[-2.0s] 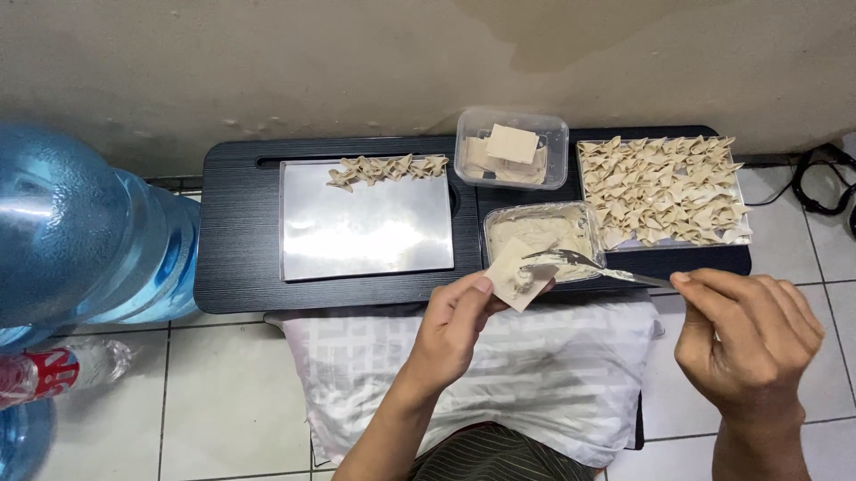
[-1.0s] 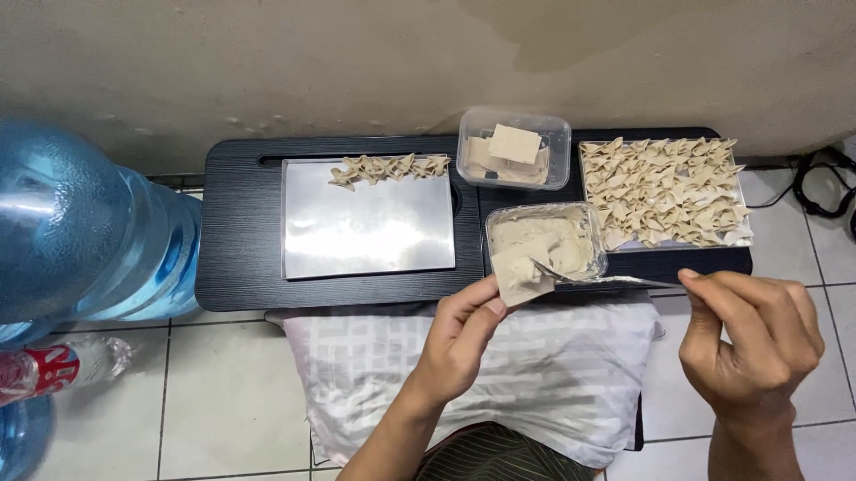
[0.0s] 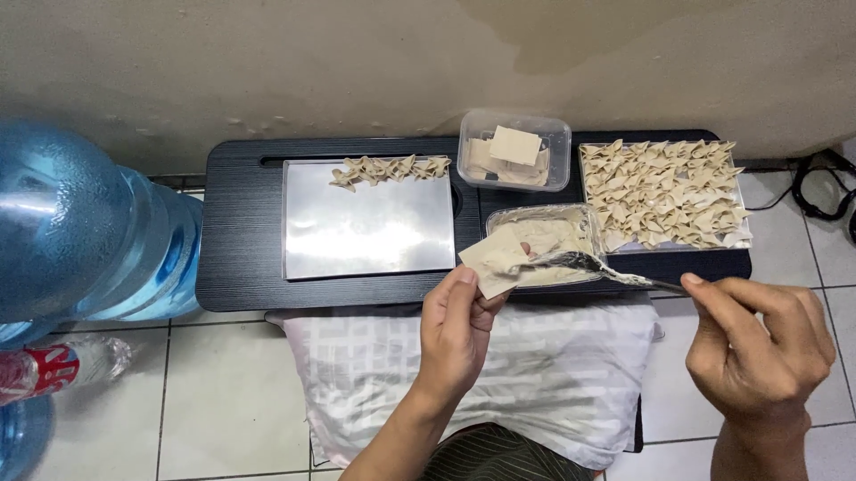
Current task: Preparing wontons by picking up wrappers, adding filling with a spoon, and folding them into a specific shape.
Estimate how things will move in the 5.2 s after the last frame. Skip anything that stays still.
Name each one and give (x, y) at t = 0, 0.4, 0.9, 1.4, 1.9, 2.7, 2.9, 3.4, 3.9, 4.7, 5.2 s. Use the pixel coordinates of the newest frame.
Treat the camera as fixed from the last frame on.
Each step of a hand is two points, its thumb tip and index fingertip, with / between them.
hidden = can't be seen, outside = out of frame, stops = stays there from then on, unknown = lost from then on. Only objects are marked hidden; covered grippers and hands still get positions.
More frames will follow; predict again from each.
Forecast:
square wonton wrapper with filling: (495, 261) (516, 269) (507, 273) (496, 266) (495, 262) (494, 251) (501, 250) (512, 244) (519, 250) (538, 256) (542, 265)
metal fork: (611, 274) (608, 275) (611, 277) (602, 290) (600, 279) (626, 246) (604, 261) (599, 264) (669, 265) stops
left hand: (470, 276)/(505, 264) (504, 312)/(530, 287) (482, 284)/(517, 278) (475, 275)/(515, 252) (476, 272)/(508, 264) (466, 254)/(508, 232) (472, 253)/(513, 231) (483, 248)/(524, 226) (493, 250)/(524, 224) (512, 284)/(525, 245) (525, 285)/(530, 248)
right hand: (721, 286)/(697, 285) (702, 287)/(689, 296) (696, 282)/(691, 284) (711, 284)/(694, 289) (683, 276)/(677, 279) (681, 265)/(667, 247) (643, 275)/(632, 257) (620, 275)/(619, 251) (540, 281)/(556, 255) (551, 277)/(561, 254) (562, 279)/(565, 255)

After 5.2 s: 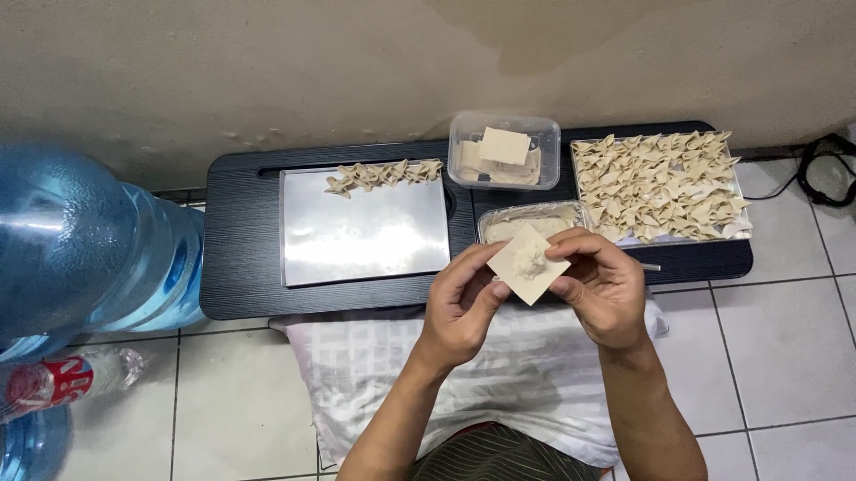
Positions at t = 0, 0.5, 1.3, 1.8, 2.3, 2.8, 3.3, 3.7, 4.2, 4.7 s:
square wonton wrapper with filling: (528, 263) (523, 265) (521, 267) (520, 269) (519, 276) (519, 281) (515, 289) stops
left hand: (509, 284)/(515, 247) (505, 288)/(501, 243) (512, 281)/(505, 248) (510, 283)/(499, 254) (515, 290)/(498, 262) (512, 293)/(503, 273) (511, 296)/(504, 281) (514, 297)/(506, 285) (513, 296)/(506, 286) (516, 298)/(505, 275)
right hand: (550, 276)/(553, 252) (543, 279)/(546, 258) (537, 278)/(546, 250) (533, 277)/(545, 258) (531, 284)/(541, 265) (531, 288)/(539, 270) (528, 295)/(540, 277) (523, 300)/(534, 285) (526, 299)/(544, 270) (528, 295)/(547, 268)

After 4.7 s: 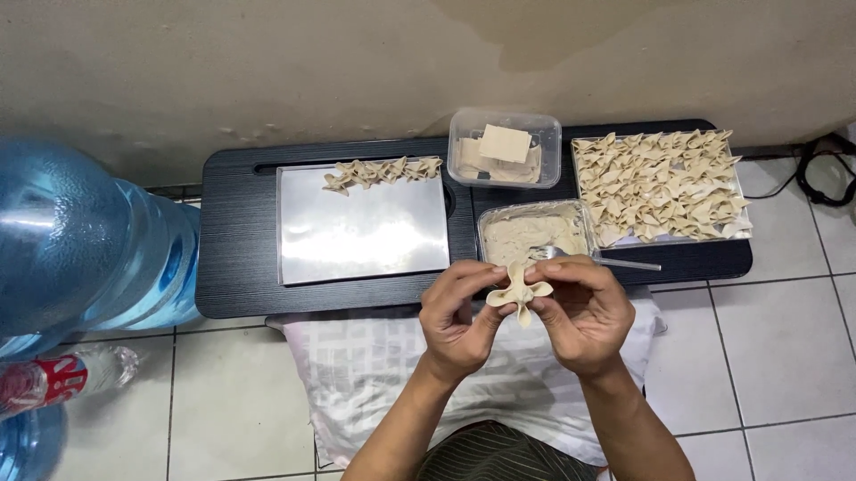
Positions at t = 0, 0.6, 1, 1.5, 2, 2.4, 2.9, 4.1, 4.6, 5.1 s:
square wonton wrapper with filling: (519, 293) (520, 298) (523, 296) (520, 297) (517, 294) (517, 291) (497, 272) (492, 265) (494, 260) (505, 265)
metal fork: (597, 259) (597, 259) (597, 259) (597, 259) (597, 259) (597, 259) (597, 259) (617, 248) (650, 238) (584, 282)
left hand: (518, 299)/(506, 276) (519, 302)/(511, 287) (519, 301)/(511, 281) (515, 298)/(513, 286) (514, 297)/(510, 286) (514, 297)/(511, 281) (487, 277)/(487, 264) (480, 276)/(482, 252) (483, 272)/(485, 250) (492, 275)/(497, 255)
right hand: (530, 296)/(549, 269) (529, 304)/(547, 280) (534, 299)/(554, 274) (527, 298)/(547, 273) (527, 300)/(548, 273) (527, 299)/(547, 272) (602, 241)/(617, 220) (656, 252)/(650, 243) (699, 253)/(690, 241) (662, 310)/(619, 277)

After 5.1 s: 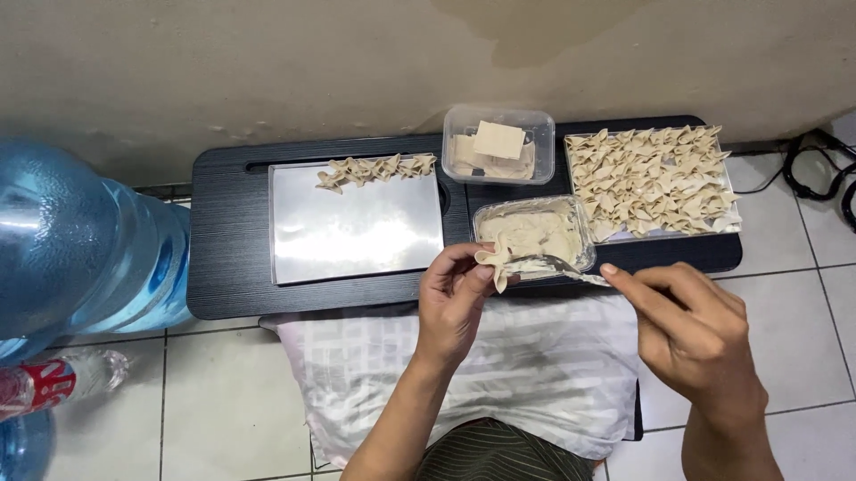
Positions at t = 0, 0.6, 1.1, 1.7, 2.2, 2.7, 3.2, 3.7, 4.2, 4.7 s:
square wonton wrapper with filling: (499, 261) (501, 266) (499, 265) (492, 267) (495, 268) (495, 268) (494, 271) stops
metal fork: (578, 275) (584, 266) (579, 268) (574, 271) (589, 265) (600, 264) (597, 273) (586, 282) (593, 281) (578, 282)
left hand: (486, 271)/(490, 251) (487, 275)/(489, 255) (486, 278)/(487, 254) (480, 280)/(480, 254) (481, 281)/(480, 258) (480, 281)/(481, 257) (479, 283)/(479, 259) stops
right hand: (654, 303)/(611, 270) (654, 284)/(626, 266) (642, 284)/(617, 264) (643, 291)/(616, 272) (657, 271)/(647, 266) (663, 265)/(657, 264) (661, 275)/(652, 270) (665, 298)/(643, 284) (667, 285)/(654, 286) (648, 288)/(628, 282)

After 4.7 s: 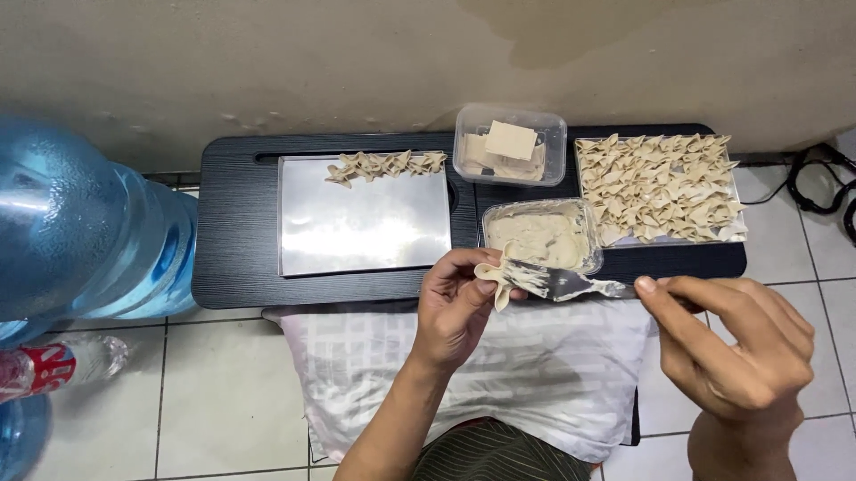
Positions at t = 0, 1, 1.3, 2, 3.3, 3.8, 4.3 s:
square wonton wrapper with filling: (503, 275) (500, 276) (500, 275) (501, 280) (494, 290) stops
metal fork: (597, 286) (626, 287) (614, 291) (607, 284) (604, 279) (598, 283) (609, 284)
left hand: (488, 286)/(489, 263) (485, 285)/(484, 263) (484, 285)/(483, 263) (485, 288)/(486, 268) (479, 296)/(482, 275) (479, 298)/(481, 277) (486, 302)/(486, 283)
right hand: (663, 294)/(644, 288) (708, 286)/(688, 282) (697, 291)/(670, 289) (689, 285)/(665, 285) (696, 273)/(665, 271) (682, 279)/(657, 278) (691, 272)/(669, 281)

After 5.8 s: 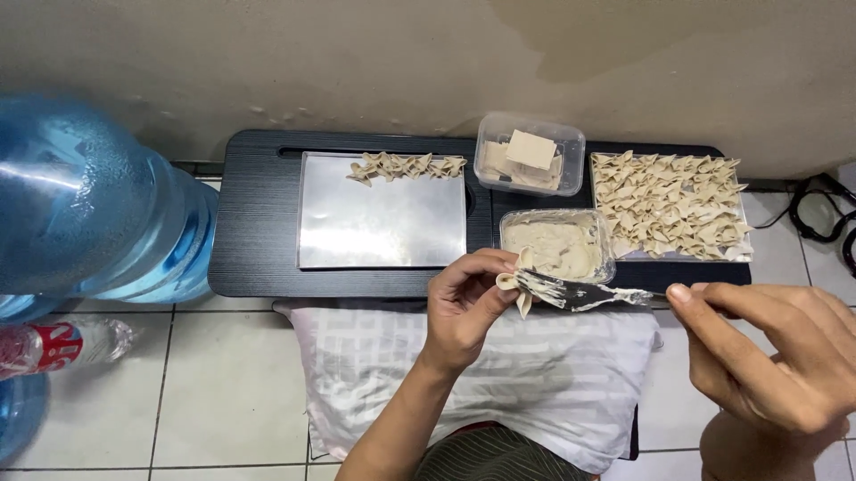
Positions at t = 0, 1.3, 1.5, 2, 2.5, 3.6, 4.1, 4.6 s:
square wonton wrapper with filling: (522, 283) (521, 287) (517, 286) (514, 284) (505, 282) (503, 282) (512, 308) (515, 303)
metal fork: (617, 295) (608, 283) (624, 280) (614, 289) (620, 303) (626, 297) (632, 280) (671, 281)
left hand: (515, 293)/(511, 273) (512, 299)/(508, 275) (507, 300)/(506, 276) (506, 296)/(502, 273) (497, 291)/(490, 271) (490, 292)/(485, 269) (497, 314)/(497, 294) (500, 309)/(501, 289)
right hand: (694, 293)/(677, 294) (691, 274)/(672, 283) (704, 273)/(689, 277) (692, 283)/(671, 280) (693, 308)/(679, 304) (694, 299)/(678, 294) (711, 278)/(695, 274) (747, 282)/(743, 273)

